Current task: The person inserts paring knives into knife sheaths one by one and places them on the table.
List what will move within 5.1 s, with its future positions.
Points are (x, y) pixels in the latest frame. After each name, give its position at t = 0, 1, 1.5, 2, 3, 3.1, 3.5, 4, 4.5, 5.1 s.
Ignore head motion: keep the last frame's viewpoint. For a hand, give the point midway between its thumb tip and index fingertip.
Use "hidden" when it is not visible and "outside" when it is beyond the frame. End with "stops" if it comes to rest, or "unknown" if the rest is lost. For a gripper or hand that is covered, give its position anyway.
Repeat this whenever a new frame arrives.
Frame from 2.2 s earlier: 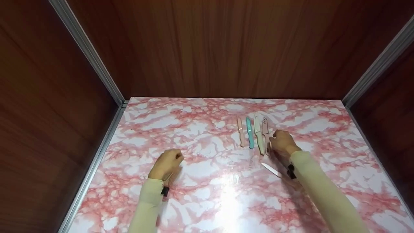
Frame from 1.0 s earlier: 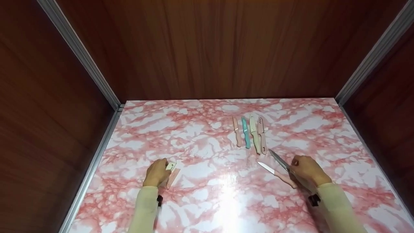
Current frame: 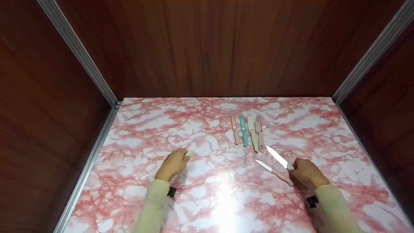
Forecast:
pale green-handled knife: (285, 164) (279, 145) (267, 149) (260, 153) (257, 154) (257, 154) (257, 155) (257, 157) (255, 160) (254, 161)
pale green knife sheath: (184, 158) (209, 153) (213, 153) (216, 155) (216, 155) (216, 155) (216, 155) (217, 158) (218, 161) (220, 163)
left hand: (192, 156) (218, 150) (222, 152) (224, 154) (225, 153) (224, 153) (224, 154) (226, 158) (227, 161) (228, 163)
right hand: (295, 169) (287, 148) (276, 151) (270, 154) (268, 154) (268, 155) (268, 155) (267, 157) (265, 159) (264, 161)

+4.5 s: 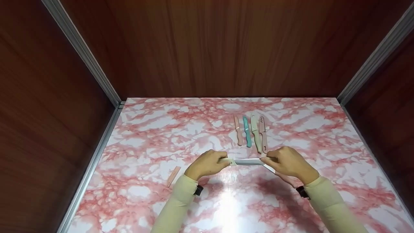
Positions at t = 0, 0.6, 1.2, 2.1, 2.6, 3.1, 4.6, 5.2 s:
pale green-handled knife: (259, 161) (258, 163) (255, 163) (253, 162) (253, 162) (250, 163) (246, 161) (245, 162)
right hand: (269, 161) (268, 163) (265, 163) (260, 162) (261, 162) (259, 162) (252, 160) (251, 160)

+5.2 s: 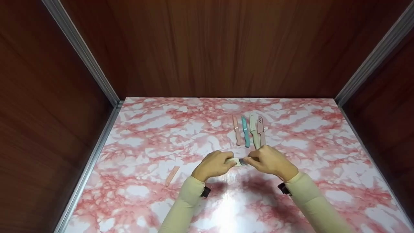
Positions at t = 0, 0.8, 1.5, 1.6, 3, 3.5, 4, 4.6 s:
pale green-handled knife: (243, 161) (242, 161) (241, 161) (241, 161) (254, 155) (264, 149) (272, 143) (282, 136)
pale green knife sheath: (227, 162) (228, 161) (229, 161) (229, 161) (238, 155) (251, 146) (261, 138) (275, 128)
left hand: (235, 162) (236, 161) (236, 160) (237, 160) (217, 156) (205, 160) (196, 162) (191, 164)
right hand: (249, 160) (248, 160) (248, 160) (247, 159) (262, 154) (271, 149) (280, 144) (286, 138)

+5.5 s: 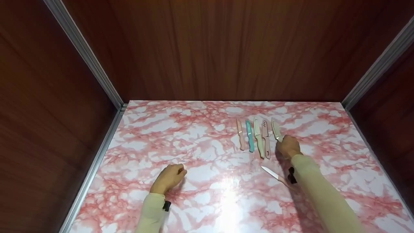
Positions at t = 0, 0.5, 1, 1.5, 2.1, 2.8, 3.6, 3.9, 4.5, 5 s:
pink-handled paring knife: (279, 178) (279, 178) (279, 178) (279, 178) (279, 178) (280, 178) (278, 176) (272, 170) (264, 163) (257, 162)
pink knife sheath: (176, 179) (176, 179) (176, 179) (176, 179) (182, 173) (192, 163) (203, 160) (210, 160) (219, 161) (224, 163)
left hand: (188, 171) (184, 172) (180, 171) (180, 175) (184, 172) (196, 163) (209, 159) (214, 159) (222, 159) (227, 162)
right hand: (285, 143) (281, 141) (285, 146) (293, 154) (287, 168) (286, 179) (282, 176) (276, 170) (268, 163) (260, 162)

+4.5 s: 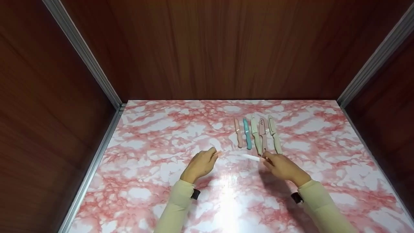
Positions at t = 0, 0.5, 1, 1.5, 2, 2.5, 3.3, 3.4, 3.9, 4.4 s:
pink-handled paring knife: (261, 160) (254, 159) (250, 158) (249, 160) (249, 160) (248, 159) (246, 160) stops
pink knife sheath: (217, 155) (221, 157) (223, 158) (223, 159) (225, 159) stops
left hand: (220, 156) (225, 159) (226, 159) (228, 160) stops
right hand: (265, 160) (257, 158) (253, 157) stops

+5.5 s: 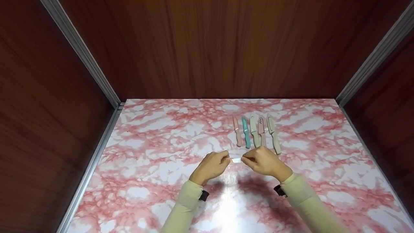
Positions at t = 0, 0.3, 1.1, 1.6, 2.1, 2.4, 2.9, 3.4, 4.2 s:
pink-handled paring knife: (242, 160) (241, 160) (239, 159) (237, 160) (238, 160) (237, 159) (248, 156) (272, 143) (295, 138)
pink knife sheath: (228, 159) (229, 159) (229, 158) (230, 159) (232, 159) (232, 158) (236, 157) (262, 138) (288, 130)
left hand: (232, 159) (232, 159) (232, 158) (233, 160) (235, 159) (235, 159) (230, 157) (210, 158) (197, 162)
right hand: (250, 159) (250, 159) (247, 158) (247, 160) (247, 160) (246, 159) (251, 154) (276, 143) (298, 138)

